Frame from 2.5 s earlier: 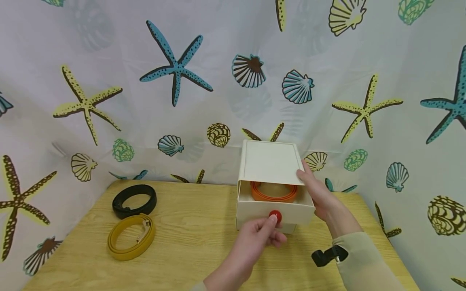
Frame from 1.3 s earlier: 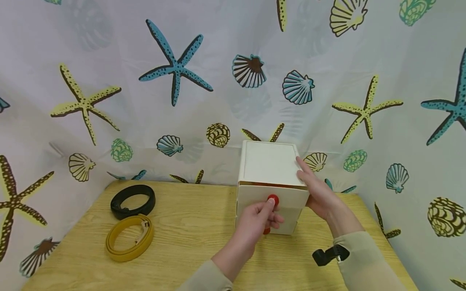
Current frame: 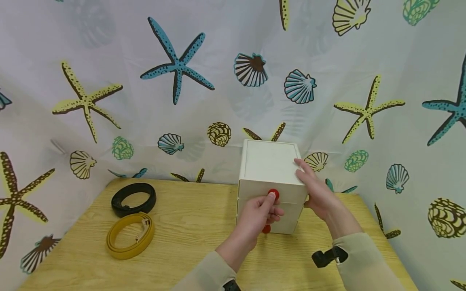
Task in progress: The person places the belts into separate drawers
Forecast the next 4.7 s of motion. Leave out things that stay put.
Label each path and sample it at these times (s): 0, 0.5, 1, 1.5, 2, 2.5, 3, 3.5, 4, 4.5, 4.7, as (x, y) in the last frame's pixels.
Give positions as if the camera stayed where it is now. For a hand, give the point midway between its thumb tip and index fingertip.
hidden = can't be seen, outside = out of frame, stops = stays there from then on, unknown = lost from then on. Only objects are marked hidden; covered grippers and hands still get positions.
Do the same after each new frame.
white drawer with red knob: (287, 213) (287, 213) (287, 213) (287, 213) (287, 213) (287, 213) (273, 210) stops
left hand: (261, 194) (261, 194) (258, 197) (257, 207) (254, 212) (255, 211) (257, 207) stops

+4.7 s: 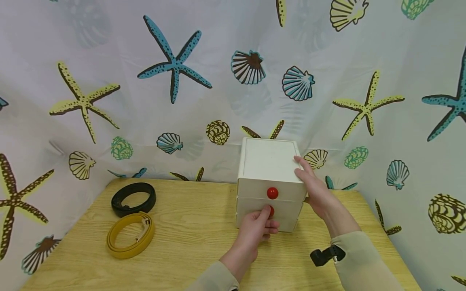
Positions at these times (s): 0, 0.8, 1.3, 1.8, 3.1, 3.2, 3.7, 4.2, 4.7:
white drawer with red knob: (271, 209) (270, 213) (271, 217) (272, 221) (273, 230) (273, 231) (272, 232) stops
left hand: (257, 204) (257, 209) (257, 214) (258, 220) (259, 240) (259, 240) (259, 245) (259, 248) (258, 251)

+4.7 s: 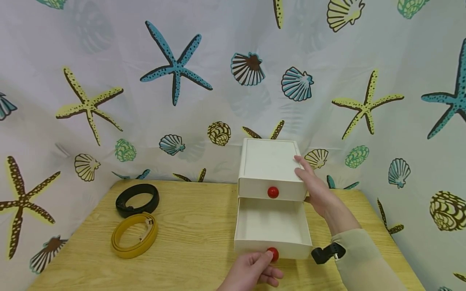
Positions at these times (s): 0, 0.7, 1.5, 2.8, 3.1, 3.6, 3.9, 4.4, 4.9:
left hand: (260, 249) (260, 251) (253, 250) (229, 244) (220, 240) (208, 226) (203, 219) (197, 216) (179, 215)

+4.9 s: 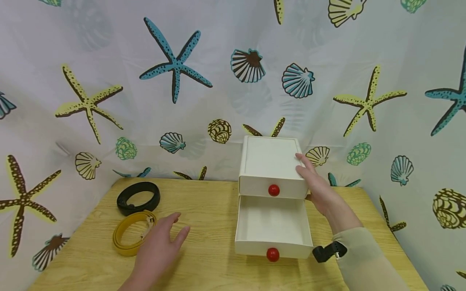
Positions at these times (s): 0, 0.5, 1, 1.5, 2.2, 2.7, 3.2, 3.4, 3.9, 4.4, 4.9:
coiled yellow belt: (135, 233) (135, 233) (135, 233) (135, 233) (136, 231) (136, 231) (137, 231) (137, 231) (137, 231) (143, 228) (157, 220)
left hand: (179, 213) (164, 215) (152, 217) (148, 219) (148, 223) (148, 223) (149, 224) (149, 225) (148, 226) (154, 223) (166, 218)

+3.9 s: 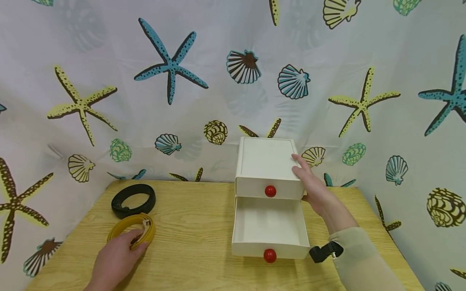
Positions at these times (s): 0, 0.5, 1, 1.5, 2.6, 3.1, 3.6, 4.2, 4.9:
coiled yellow belt: (132, 234) (138, 231) (153, 223) (169, 215) (199, 211) (216, 212) (236, 215) (255, 218) (264, 221)
left hand: (143, 228) (150, 225) (161, 220) (175, 215) (201, 214) (215, 216) (231, 220) (247, 224) (256, 222)

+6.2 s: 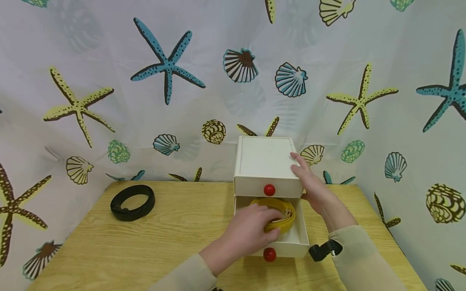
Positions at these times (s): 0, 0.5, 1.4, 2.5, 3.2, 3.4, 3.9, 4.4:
left hand: (264, 215) (266, 217) (263, 222) (265, 216) (264, 207) (263, 206) (262, 217) (260, 229)

